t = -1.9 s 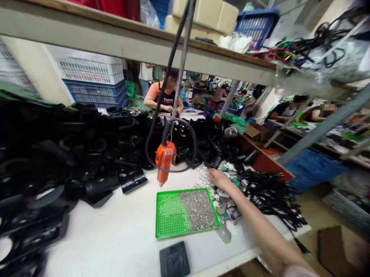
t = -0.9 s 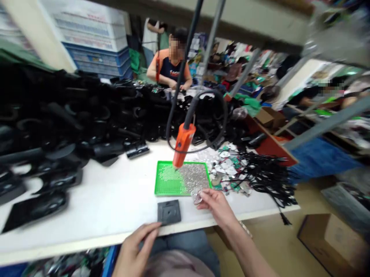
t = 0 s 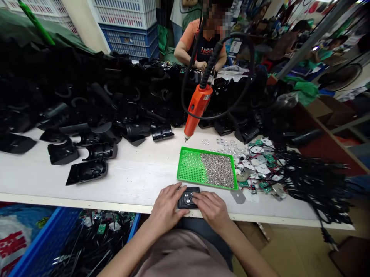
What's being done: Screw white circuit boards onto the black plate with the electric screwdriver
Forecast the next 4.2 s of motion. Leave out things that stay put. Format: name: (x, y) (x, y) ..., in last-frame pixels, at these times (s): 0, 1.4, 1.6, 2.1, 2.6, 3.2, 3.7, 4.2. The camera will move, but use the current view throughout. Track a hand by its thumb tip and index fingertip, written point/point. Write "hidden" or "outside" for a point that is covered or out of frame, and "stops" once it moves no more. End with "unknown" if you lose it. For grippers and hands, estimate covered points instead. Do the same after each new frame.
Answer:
white circuit board with black power cord: hidden (263, 174) (286, 174) (314, 172) outside (325, 214) (220, 203) (221, 197)
clear round plastic lens: (188, 198) hidden (198, 188) hidden hidden hidden hidden hidden
right hand: (199, 203)/(191, 201) (333, 168)/(320, 159) outside outside unknown

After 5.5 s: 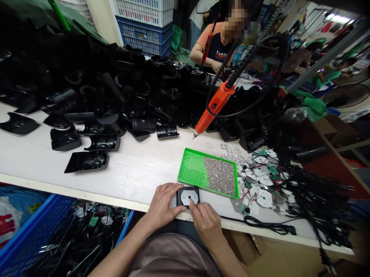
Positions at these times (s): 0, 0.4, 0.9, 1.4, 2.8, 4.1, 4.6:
left hand: (185, 207)/(184, 187) (185, 198)/(184, 186) (187, 195)/(184, 184) (188, 195)/(185, 185) (179, 193)/(184, 184) (185, 200)/(188, 185) (189, 197)/(188, 189)
right hand: (195, 208)/(189, 202) (192, 207)/(187, 200) (223, 224)/(223, 217) (211, 212)/(205, 201) (202, 206)/(198, 200) (195, 210)/(193, 202) (213, 189)/(223, 174)

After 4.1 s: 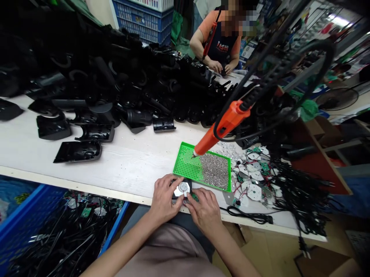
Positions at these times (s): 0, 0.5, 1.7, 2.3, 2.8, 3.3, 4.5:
orange electric screwdriver: (223, 127) (223, 127) (212, 146) (238, 172) (225, 177) hidden (218, 176)
right hand: (188, 203)/(186, 194) (207, 182)/(218, 168) (198, 151)/(194, 141) (228, 177)/(209, 152) (206, 183)/(196, 168) unknown

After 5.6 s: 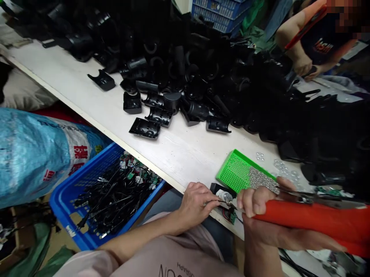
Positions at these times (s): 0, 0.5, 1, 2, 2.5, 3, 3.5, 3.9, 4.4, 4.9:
orange electric screwdriver: (315, 223) (358, 234) (354, 233) (292, 207) (287, 202) (291, 216) (290, 160) (309, 162) (297, 204) (294, 206)
left hand: (220, 202)/(221, 201) (222, 202)/(220, 203) (222, 203)/(221, 185) (217, 197)/(221, 184) (219, 197)/(221, 185) (217, 196)/(221, 185) (216, 194)/(220, 183) (217, 194)/(220, 183) (218, 198)/(221, 184) (217, 198)/(220, 184)
right hand: (349, 246)/(280, 180) (358, 256)/(287, 185) (339, 249)/(284, 183) (270, 216)/(250, 176) (266, 210)/(249, 176) (276, 206)/(243, 179) (280, 165)/(259, 149) (295, 168)/(282, 145) (282, 217)/(259, 174) (284, 218)/(255, 174)

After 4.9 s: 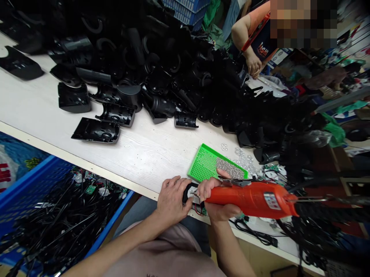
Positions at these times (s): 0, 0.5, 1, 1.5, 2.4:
orange electric screwdriver: (249, 198) (244, 204) (297, 203) (245, 156) (264, 205)
right hand: (242, 213)/(218, 171) (227, 213)/(210, 185) (272, 208)/(248, 166) (237, 161)/(226, 147) (257, 220)/(234, 178)

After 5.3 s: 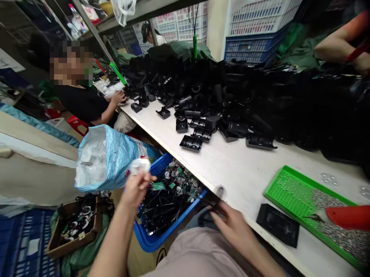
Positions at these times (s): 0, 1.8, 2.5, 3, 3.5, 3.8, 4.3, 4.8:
clear round plastic lens: hidden outside (297, 229) (279, 211) (299, 214) stops
left hand: (146, 172)/(148, 162) (287, 229)/(284, 230) (280, 218)/(273, 208) (271, 216)/(277, 199) unknown
right hand: (212, 219)/(211, 216) outside (307, 249)/(292, 231) (270, 227)/(279, 214) outside outside outside unknown

